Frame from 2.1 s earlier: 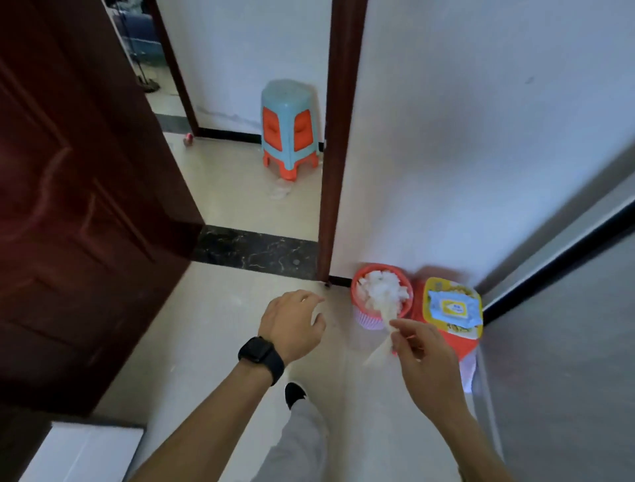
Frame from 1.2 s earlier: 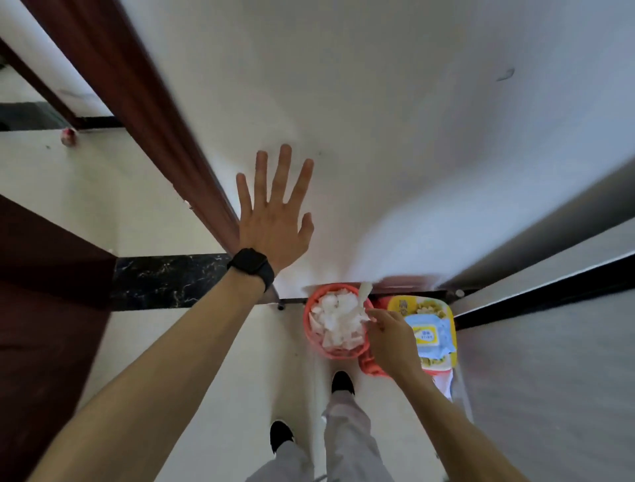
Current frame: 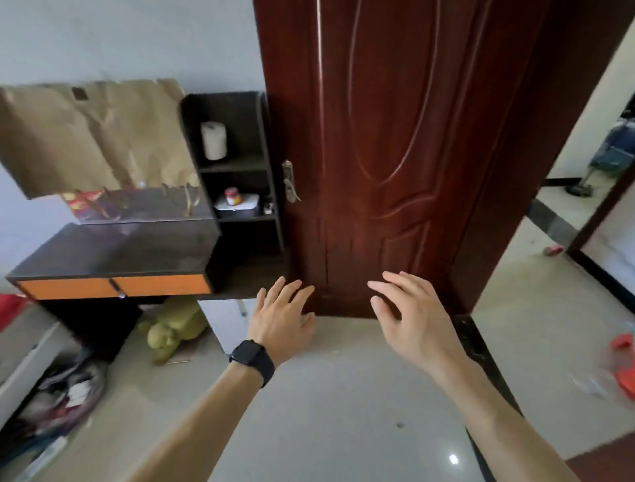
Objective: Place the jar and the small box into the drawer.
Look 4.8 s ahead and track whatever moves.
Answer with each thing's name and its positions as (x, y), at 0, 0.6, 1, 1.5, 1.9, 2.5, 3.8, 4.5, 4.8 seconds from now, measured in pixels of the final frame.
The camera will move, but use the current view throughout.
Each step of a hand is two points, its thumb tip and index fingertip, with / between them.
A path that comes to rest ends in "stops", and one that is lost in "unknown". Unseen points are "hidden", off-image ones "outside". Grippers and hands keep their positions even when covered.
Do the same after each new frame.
small jar with red daisy lid: (232, 196) (232, 196) (232, 196) (232, 196) (232, 196) (236, 195) (251, 271) stops
small clear plastic box: hidden hidden hidden hidden (217, 198) (221, 204) (254, 267) (256, 270) (250, 258)
left hand: (311, 311)/(311, 283) (136, 271)/(129, 245) (163, 230)/(161, 212) (201, 213)/(200, 212) (215, 200)/(218, 211) (217, 204)/(218, 212) (241, 256)/(241, 260) (241, 256)/(241, 259) (233, 248)/(235, 250)
right hand: (377, 301)/(373, 286) (206, 260)/(203, 249) (218, 208)/(217, 200) (225, 212)/(226, 205) (226, 198)/(240, 193) (224, 196)/(239, 196) (241, 273)/(255, 269) (240, 275)/(256, 269) (248, 259)/(264, 253)

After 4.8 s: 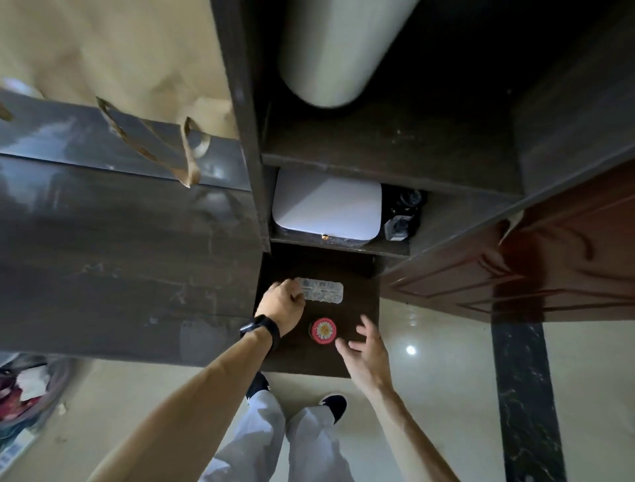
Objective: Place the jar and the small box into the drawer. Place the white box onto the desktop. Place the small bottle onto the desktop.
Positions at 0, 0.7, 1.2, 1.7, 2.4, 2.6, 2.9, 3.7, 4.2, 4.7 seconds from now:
white box with gold clasp: (326, 206) (332, 208) (337, 232) (302, 327) (81, 231) (70, 212) (71, 213) (51, 191) stops
left hand: (300, 294)/(299, 288) (272, 210)/(259, 111) (275, 227)/(281, 135) (254, 351)/(245, 332) (11, 240)/(13, 230) outside/(2, 203) (9, 207)/outside (87, 221)/(65, 175) (85, 229)/(79, 192) (271, 306)/(279, 262)
right hand: (336, 339)/(362, 314) (364, 225)/(379, 232) (367, 262)/(376, 251) (342, 350)/(350, 325) (157, 285)/(187, 252) (156, 297)/(180, 253) (154, 299)/(177, 253) (156, 297)/(178, 252) (170, 271)/(183, 248) (330, 287)/(342, 268)

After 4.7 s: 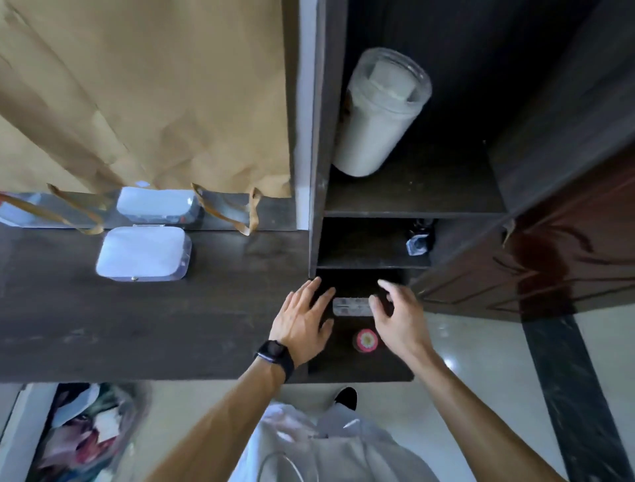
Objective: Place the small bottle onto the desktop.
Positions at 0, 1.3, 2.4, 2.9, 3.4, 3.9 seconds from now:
small clear bottle with black cap: (418, 244) (462, 313) (347, 324) (281, 299) (276, 300) (275, 287)
dark square glass bottle: (422, 227) (422, 227) (282, 320) (230, 307) (229, 306) (236, 290)
left hand: (329, 319)/(330, 284) (418, 253)/(392, 217) (296, 335)/(275, 312) (242, 321)/(227, 300) (228, 330)/(218, 306) (241, 330)/(244, 291)
right hand: (373, 298)/(379, 283) (455, 314)/(467, 306) (338, 334)/(343, 324) (274, 304)/(283, 297) (274, 318)/(291, 300) (260, 327)/(273, 286)

